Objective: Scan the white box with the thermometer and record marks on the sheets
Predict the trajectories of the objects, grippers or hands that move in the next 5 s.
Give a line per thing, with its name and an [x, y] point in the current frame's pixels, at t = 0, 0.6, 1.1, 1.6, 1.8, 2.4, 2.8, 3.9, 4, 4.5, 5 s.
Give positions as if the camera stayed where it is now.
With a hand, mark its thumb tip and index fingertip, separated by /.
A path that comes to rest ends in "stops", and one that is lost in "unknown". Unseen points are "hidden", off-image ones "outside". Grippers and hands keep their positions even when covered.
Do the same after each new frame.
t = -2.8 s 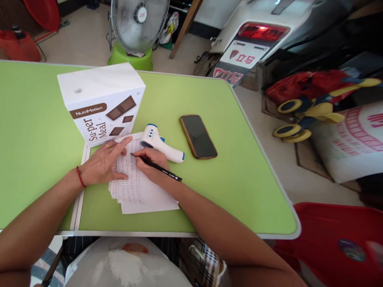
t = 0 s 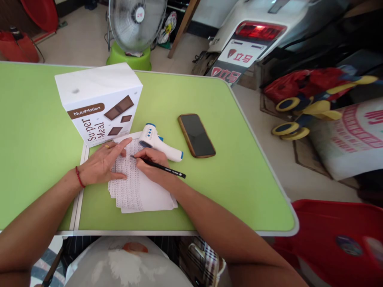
white NutriMotion box: [99, 102] [99, 102] [99, 102] [99, 102] [99, 102] [99, 102] [99, 104] [120, 117] stops
white and blue infrared thermometer: [157, 142] [157, 142] [157, 142] [157, 142] [157, 142] [157, 142] [155, 140] [140, 158] stops
black pen: [158, 167] [159, 166] [159, 167] [159, 170] [156, 171] [148, 189] stops
left hand: [124, 176]/[132, 139] [124, 176]/[133, 139] [124, 176]/[132, 138] [124, 176]/[132, 138] [124, 176]/[132, 139] [97, 131]/[49, 104] [107, 137]/[88, 116] [116, 141]/[106, 128] stops
right hand: [137, 160]/[133, 160] [139, 161]/[135, 162] [138, 163]/[135, 162] [140, 160]/[136, 162] [138, 159]/[133, 160] [142, 158]/[130, 155] [155, 148]/[156, 136] [127, 173]/[130, 169] [128, 173]/[130, 169] [128, 174]/[133, 175] [128, 173]/[135, 180]

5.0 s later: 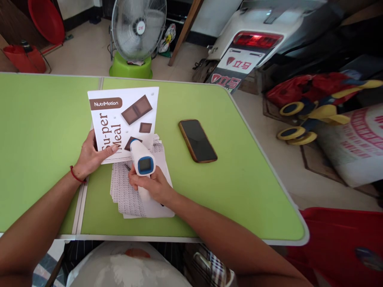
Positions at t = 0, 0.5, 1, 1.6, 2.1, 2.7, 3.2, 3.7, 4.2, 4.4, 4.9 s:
white NutriMotion box: [123, 124] [123, 124] [123, 124] [124, 124] [117, 117] [102, 108] [113, 113] stops
white and blue infrared thermometer: [142, 163] [143, 163] [143, 163] [142, 163] [143, 161] [151, 147] [153, 146] [158, 148] stops
black pen: [150, 193] [150, 193] [150, 193] [150, 193] [150, 193] [150, 193] [150, 193] [145, 183] [143, 174] [143, 174] [159, 174]
left hand: [120, 147]/[108, 134] [120, 147]/[109, 134] [119, 147]/[109, 134] [120, 148]/[108, 134] [114, 146]/[102, 130] [107, 140]/[89, 121] [112, 143]/[100, 127] [113, 145]/[82, 112] [122, 161]/[124, 157] [126, 167]/[126, 162] [124, 171]/[126, 161]
right hand: [131, 177]/[137, 184] [130, 177]/[135, 182] [130, 177]/[136, 184] [130, 179]/[132, 176] [131, 174]/[135, 168] [151, 155]/[149, 142] [158, 155]/[152, 141] [134, 174]/[136, 168] [146, 161]/[134, 155] [140, 165]/[138, 155] [138, 163]/[133, 158]

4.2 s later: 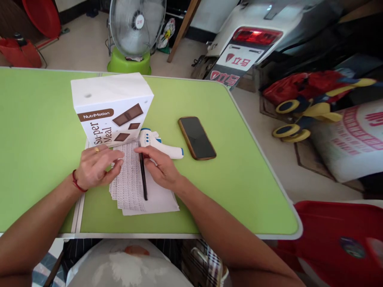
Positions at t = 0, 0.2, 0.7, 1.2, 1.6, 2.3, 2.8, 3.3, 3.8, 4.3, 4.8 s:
black pen: [143, 172] [142, 172] [159, 171] stops
left hand: [122, 159]/[123, 155] [125, 165]/[125, 160] [123, 169]/[125, 159] stops
right hand: [145, 159]/[133, 153] [139, 162]/[137, 152] [137, 161]/[132, 156] [134, 164]/[131, 164] [133, 164]/[131, 164] [134, 163]/[131, 162] [134, 164]/[132, 164] stops

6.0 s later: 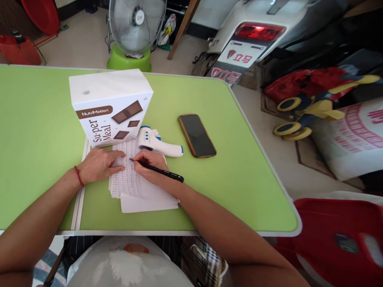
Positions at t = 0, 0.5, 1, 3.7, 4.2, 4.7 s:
white NutriMotion box: [110, 106] [110, 106] [110, 106] [101, 101] [126, 122] [126, 122]
white and blue infrared thermometer: [157, 143] [157, 143] [157, 143] [169, 144] [142, 158] [141, 161]
black pen: [157, 169] [158, 169] [158, 169] [147, 183] stops
left hand: [122, 167]/[123, 156] [122, 166]/[124, 156] [122, 166]/[123, 156] [107, 140]/[95, 124] [118, 145]/[109, 133] [119, 147]/[111, 134]
right hand: [136, 163]/[134, 165] [135, 166]/[134, 166] [136, 166]/[134, 167] [143, 161]/[151, 142] [129, 176]/[132, 167] [126, 178]/[130, 173]

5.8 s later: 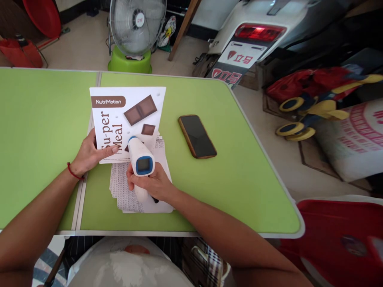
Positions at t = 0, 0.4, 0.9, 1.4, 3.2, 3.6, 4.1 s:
white NutriMotion box: [126, 124] [126, 124] [119, 115] [110, 106] [76, 106] stops
white and blue infrared thermometer: [141, 162] [141, 162] [139, 158] [142, 150] [161, 144] stops
black pen: [147, 183] [147, 183] [147, 183] [147, 183] [145, 171] [155, 167] [159, 161]
left hand: [120, 149]/[112, 135] [120, 149]/[113, 134] [115, 147]/[105, 128] [110, 142]/[91, 120] [105, 149]/[90, 134] [123, 161]/[125, 154] [125, 166]/[125, 158]
right hand: [127, 179]/[131, 177] [127, 179]/[131, 175] [128, 178]/[135, 167] [134, 164]/[136, 150] [140, 166]/[129, 160] [139, 158]/[139, 155] [139, 153]/[134, 153]

